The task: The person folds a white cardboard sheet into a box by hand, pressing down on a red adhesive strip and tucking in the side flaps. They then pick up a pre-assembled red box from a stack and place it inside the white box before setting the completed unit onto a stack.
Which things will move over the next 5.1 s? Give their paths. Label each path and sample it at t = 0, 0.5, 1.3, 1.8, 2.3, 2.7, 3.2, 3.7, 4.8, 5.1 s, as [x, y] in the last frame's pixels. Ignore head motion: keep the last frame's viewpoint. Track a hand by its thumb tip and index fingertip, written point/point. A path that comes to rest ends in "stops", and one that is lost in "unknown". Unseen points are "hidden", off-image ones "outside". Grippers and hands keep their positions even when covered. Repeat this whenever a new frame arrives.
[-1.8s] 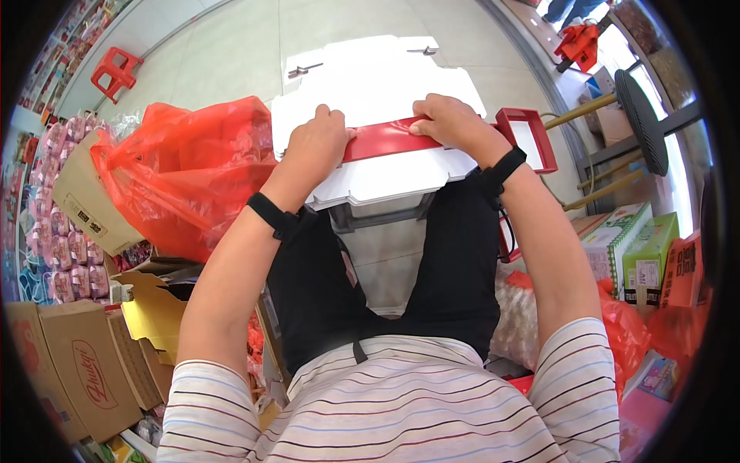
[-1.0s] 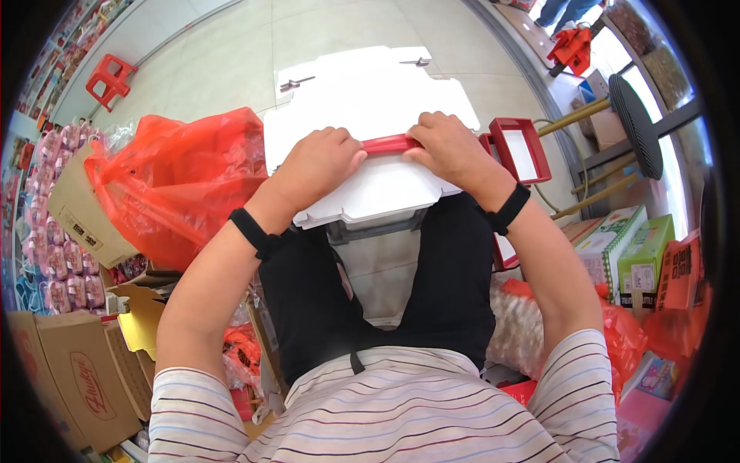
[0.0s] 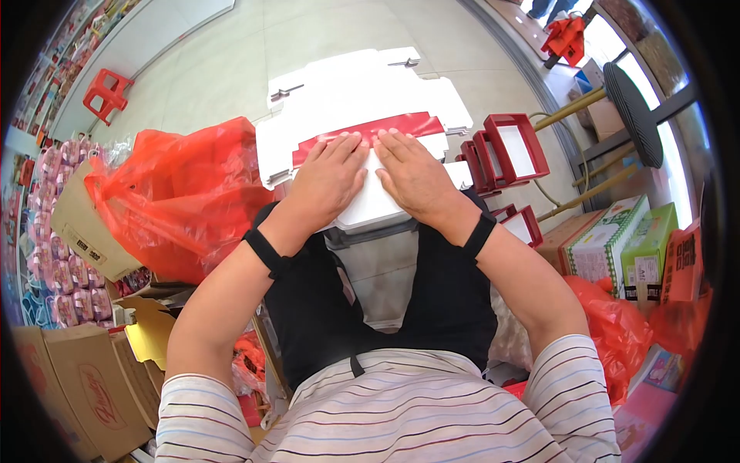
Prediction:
white and red cardboard box blank: [361, 137] [368, 135] [378, 149] [357, 151] [353, 114] [357, 112] [358, 113] [358, 113] [355, 119] [352, 125]
left hand: [360, 173]/[366, 146] [350, 151]/[349, 127] [295, 132]/[307, 130] [304, 194]/[301, 189] [336, 162]/[326, 171] [337, 151]/[319, 166] [340, 154]/[319, 164] [339, 154]/[319, 161] [342, 178]/[341, 171] [349, 162]/[342, 149]
right hand: [380, 171]/[380, 143] [420, 153]/[422, 132] [435, 209]/[422, 199] [405, 216]/[396, 205] [386, 153]/[398, 149] [387, 145]/[408, 146] [388, 148]/[406, 144] [390, 146]/[402, 139] [399, 172]/[406, 171] [401, 162]/[412, 156]

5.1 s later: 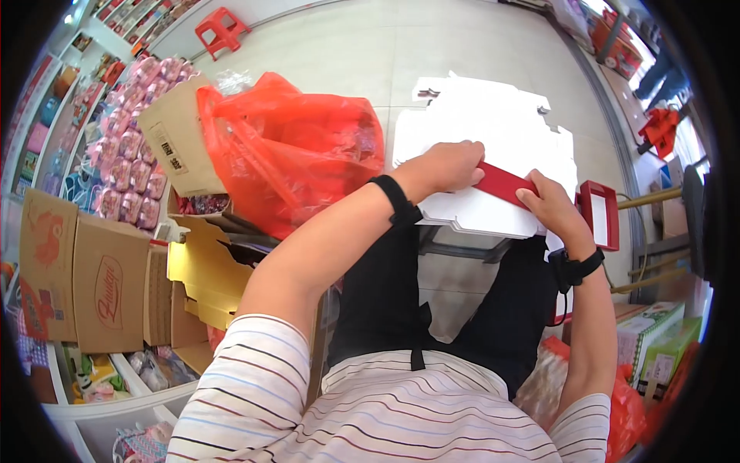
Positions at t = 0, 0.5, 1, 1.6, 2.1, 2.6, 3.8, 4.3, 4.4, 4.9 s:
white and red cardboard box blank: [491, 145] [493, 152] [503, 161] [501, 159] [501, 149] [499, 159] [495, 142] stops
left hand: [480, 175]/[475, 161] [489, 208]/[493, 183] [495, 220]/[494, 184] [501, 189]/[502, 178] [490, 175]/[499, 172] [479, 190]/[479, 182] [466, 167]/[453, 166] stops
right hand: [520, 192]/[529, 190] [502, 222]/[501, 191] [542, 235]/[549, 212] [575, 218]/[577, 204] [573, 207]/[570, 196] [482, 237]/[488, 235] [516, 180]/[525, 182] [513, 176]/[521, 177] stops

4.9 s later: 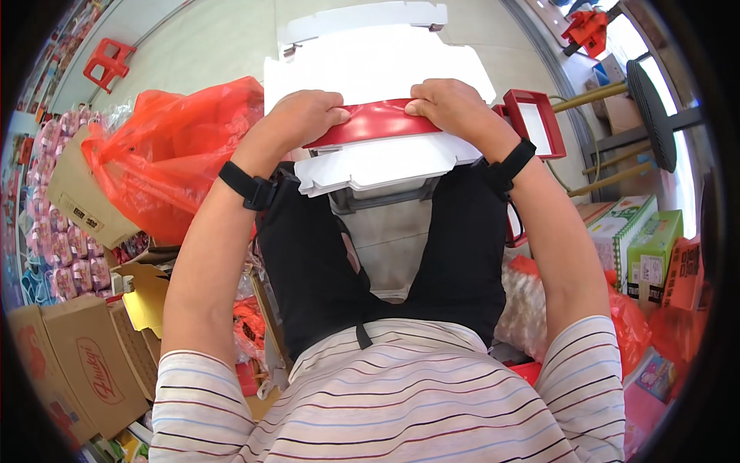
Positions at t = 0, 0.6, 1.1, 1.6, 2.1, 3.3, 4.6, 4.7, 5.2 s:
white and red cardboard box blank: [376, 76] [375, 73] [377, 72] [377, 70] [379, 70] [385, 69] [424, 93] [422, 91] [399, 94]
left hand: [346, 113]/[331, 116] [359, 108]/[340, 107] [358, 106]/[344, 104] [355, 101]/[343, 100] [355, 98]/[341, 98] [347, 105]/[340, 93] [363, 136]/[361, 131] [360, 136]/[356, 134] [358, 131]/[359, 106]
right hand: [408, 107]/[420, 108] [406, 102]/[417, 105] [407, 101]/[418, 104] [406, 99]/[417, 102] [406, 98]/[418, 100] [400, 105]/[411, 98] [419, 144]/[422, 139] [418, 139]/[422, 135] [424, 140]/[428, 118]

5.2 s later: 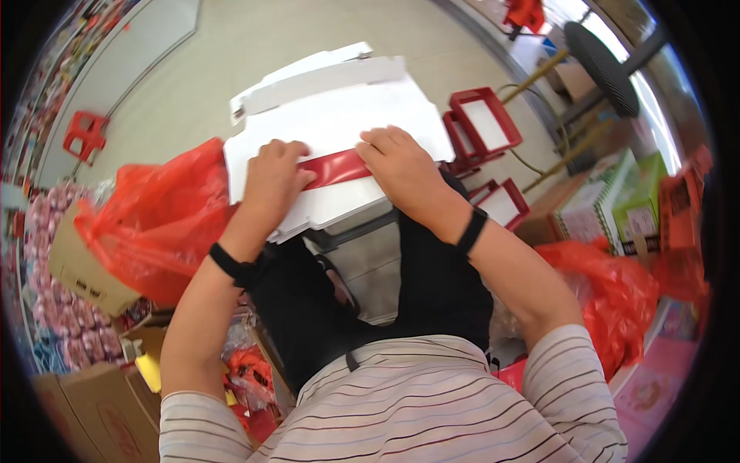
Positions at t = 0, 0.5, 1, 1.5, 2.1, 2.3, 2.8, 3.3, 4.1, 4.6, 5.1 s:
white and red cardboard box blank: [333, 133] [330, 140] [327, 136] [351, 139] [334, 146] [330, 145] [310, 125] [317, 123] [318, 122] [317, 124] [311, 122]
left hand: [307, 176]/[302, 153] [326, 207]/[321, 172] [337, 182]/[337, 152] [277, 151]/[292, 145] [301, 173]/[315, 163] [300, 193]/[291, 193] [319, 196]/[310, 179] [314, 163]/[299, 175] [318, 167]/[301, 175] [319, 176]/[303, 170] [322, 192]/[312, 169]
right hand: [364, 170]/[362, 149] [361, 210]/[355, 172] [387, 192]/[379, 166] [440, 174]/[410, 142] [378, 231]/[354, 207] [380, 221]/[359, 204] [367, 170]/[367, 162] [357, 145]/[370, 144] [356, 149]/[371, 141] [357, 153]/[368, 139] [365, 171]/[361, 144]

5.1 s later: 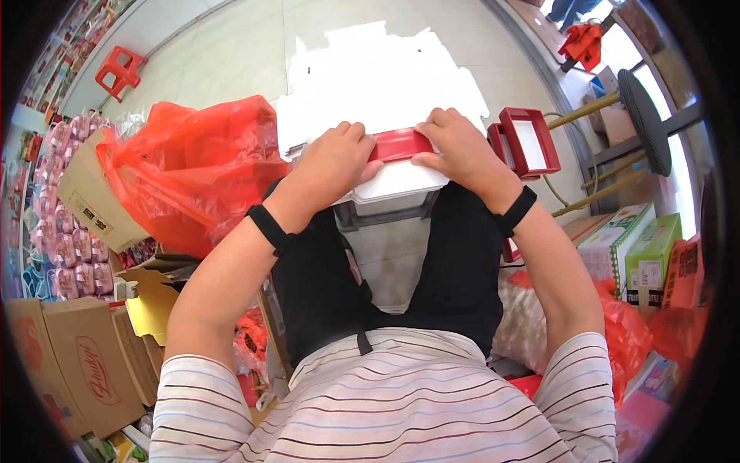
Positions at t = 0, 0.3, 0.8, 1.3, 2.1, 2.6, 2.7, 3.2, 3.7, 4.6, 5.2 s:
white and red cardboard box blank: [379, 97] [380, 92] [381, 108] [379, 115] [376, 121] [372, 116] [371, 115] [385, 117] [390, 120] [393, 113] [388, 111]
left hand: [374, 167]/[368, 143] [369, 154]/[366, 145] [365, 145]/[359, 140] [371, 129]/[358, 122] [380, 184]/[380, 147] [386, 190]/[381, 152] [385, 191]/[381, 154] [347, 183]/[359, 163] [358, 187]/[368, 164] [372, 152]/[353, 127] [399, 171]/[400, 139]
right hand: [420, 157]/[422, 132] [419, 148]/[422, 139] [419, 140]/[426, 137] [423, 138]/[430, 121] [395, 196]/[397, 157] [416, 152]/[421, 122] [414, 151]/[416, 124] [423, 183]/[413, 170] [428, 196]/[418, 171] [425, 165]/[444, 152] [411, 179]/[408, 149]

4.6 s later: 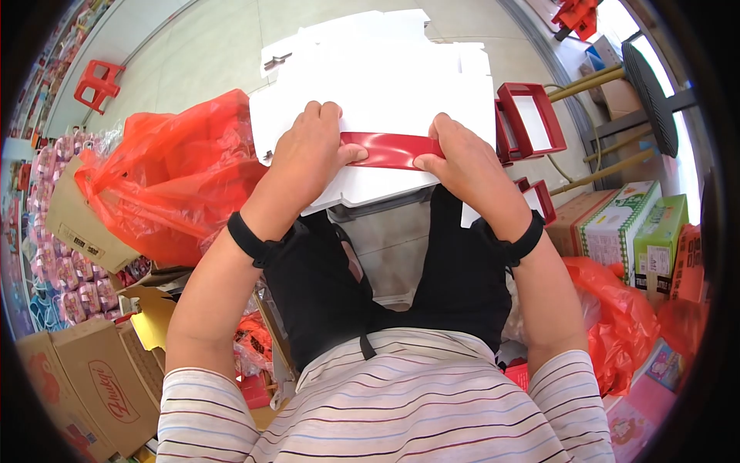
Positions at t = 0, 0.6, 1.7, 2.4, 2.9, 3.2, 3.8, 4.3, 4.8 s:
white and red cardboard box blank: [379, 102] [372, 100] [365, 99] [373, 103] [365, 117] [361, 118] [373, 112] [380, 124] [384, 132]
left hand: [359, 148]/[335, 122] [391, 169]/[389, 132] [357, 179]/[334, 147] [359, 169]/[345, 163] [361, 213]/[381, 199] [355, 228]/[351, 188] [306, 136]/[300, 118] [332, 161]/[314, 121] [335, 175]/[316, 138]
right hand: [420, 159]/[442, 143] [405, 176]/[399, 143] [430, 171]/[425, 139] [497, 124]/[481, 113] [446, 126]/[454, 104] [436, 130]/[453, 93] [445, 119]/[448, 104] [449, 124]/[446, 120] [456, 134]/[449, 131]

